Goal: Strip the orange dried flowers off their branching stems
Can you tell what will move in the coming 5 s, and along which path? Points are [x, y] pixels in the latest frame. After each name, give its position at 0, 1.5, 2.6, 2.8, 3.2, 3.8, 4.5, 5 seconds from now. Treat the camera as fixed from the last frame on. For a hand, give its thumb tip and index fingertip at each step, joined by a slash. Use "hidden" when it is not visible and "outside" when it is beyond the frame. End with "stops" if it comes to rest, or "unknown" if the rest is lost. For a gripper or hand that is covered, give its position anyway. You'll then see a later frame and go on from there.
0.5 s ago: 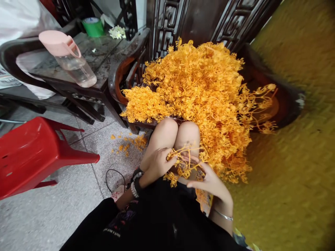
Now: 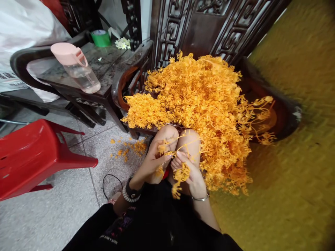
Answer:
orange dried flower sprig: [175, 164] [248, 154] [183, 162] [183, 171] [180, 170] [282, 181] [195, 153] [197, 155]
left hand: [171, 155]/[170, 145] [160, 145]/[161, 155] [183, 156]/[182, 159] [179, 160]/[178, 170] [178, 161]/[176, 168] [94, 137]/[103, 142] [175, 146]/[172, 135] [156, 144]/[154, 155]

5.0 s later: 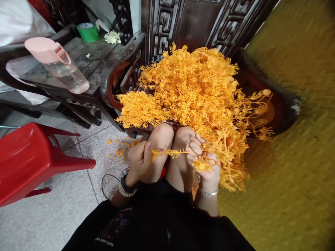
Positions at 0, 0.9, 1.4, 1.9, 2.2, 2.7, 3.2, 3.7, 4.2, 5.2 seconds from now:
orange dried flower sprig: [191, 156] [206, 140] [184, 147] [182, 165] [183, 160] [179, 160] [255, 163] [196, 164] [197, 166] [198, 166]
left hand: [150, 145]/[148, 157] [168, 144]/[164, 152] [154, 137]/[162, 144] [176, 152]/[167, 163] [169, 152]/[163, 166] [164, 158]/[155, 171] [120, 157]/[120, 178] [177, 144]/[182, 143] [188, 157]/[181, 164] [175, 155]/[182, 153]
right hand: [204, 143]/[208, 144] [217, 130]/[213, 134] [195, 141]/[191, 135] [183, 145]/[177, 155] [181, 152]/[179, 154] [187, 143]/[189, 150] [262, 145]/[252, 155] [204, 138]/[200, 147] [204, 134]/[198, 146] [208, 137]/[203, 149]

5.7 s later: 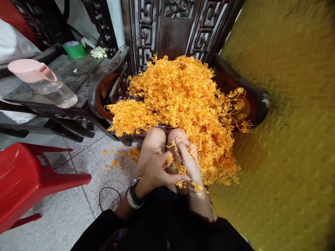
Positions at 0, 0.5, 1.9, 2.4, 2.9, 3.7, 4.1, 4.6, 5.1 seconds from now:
orange dried flower sprig: [184, 169] [184, 166] [178, 174] [168, 172] [182, 172] [212, 170] [205, 169] [175, 165] [184, 175]
left hand: [184, 172]/[168, 167] [187, 166]/[175, 171] [174, 158]/[170, 171] unknown
right hand: [176, 138]/[178, 150] [179, 135]/[185, 147] [185, 131]/[185, 142] [183, 131]/[188, 140] unknown

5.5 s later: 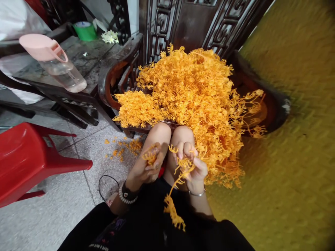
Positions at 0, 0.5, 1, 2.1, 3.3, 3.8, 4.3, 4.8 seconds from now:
orange dried flower sprig: [181, 178] [177, 174] [175, 173] [182, 177] [177, 162] [182, 189] [175, 157] [178, 150]
left hand: [159, 150]/[157, 155] [158, 140]/[158, 156] unknown
right hand: [198, 157]/[189, 159] [179, 160]/[182, 162] [172, 167]/[176, 167] [190, 158]/[181, 150] [168, 152]/[170, 157] [183, 148]/[182, 159] [183, 142]/[182, 145] [182, 140]/[183, 146]

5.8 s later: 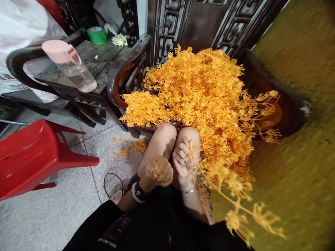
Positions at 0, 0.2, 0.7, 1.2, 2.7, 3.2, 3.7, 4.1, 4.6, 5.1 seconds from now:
orange dried flower sprig: [220, 188] [179, 166] [177, 158] [174, 154] [217, 160] [233, 156] [200, 162] [194, 151] [182, 170] [179, 169]
left hand: [154, 157]/[156, 169] [141, 145]/[143, 155] [143, 100]/[143, 101] [144, 101]/[133, 88] [176, 151]/[178, 156] [163, 137]/[160, 149] [176, 155]/[185, 171] [174, 153]/[176, 165] [164, 147]/[172, 135] [152, 150]/[163, 171]
right hand: [191, 139]/[186, 148] [202, 142]/[197, 150] [197, 143]/[194, 147] [187, 143]/[188, 148] [248, 145]/[245, 150] [242, 139]/[236, 143] [221, 139]/[216, 141] [207, 143]/[220, 134] [170, 165]/[169, 143] [177, 171]/[173, 175]

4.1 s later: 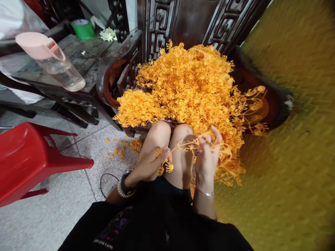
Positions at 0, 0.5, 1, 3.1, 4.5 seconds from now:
orange dried flower sprig: [188, 148] [178, 167] [174, 166] [190, 167] hidden
left hand: [169, 150]/[172, 162] [159, 146]/[167, 133] [147, 150]/[159, 170] [149, 143]/[154, 161] [136, 107]/[128, 97]
right hand: [201, 139]/[213, 130] [166, 162]/[164, 141] [172, 169]/[168, 172] [206, 158]/[198, 165] [207, 183]/[207, 190]

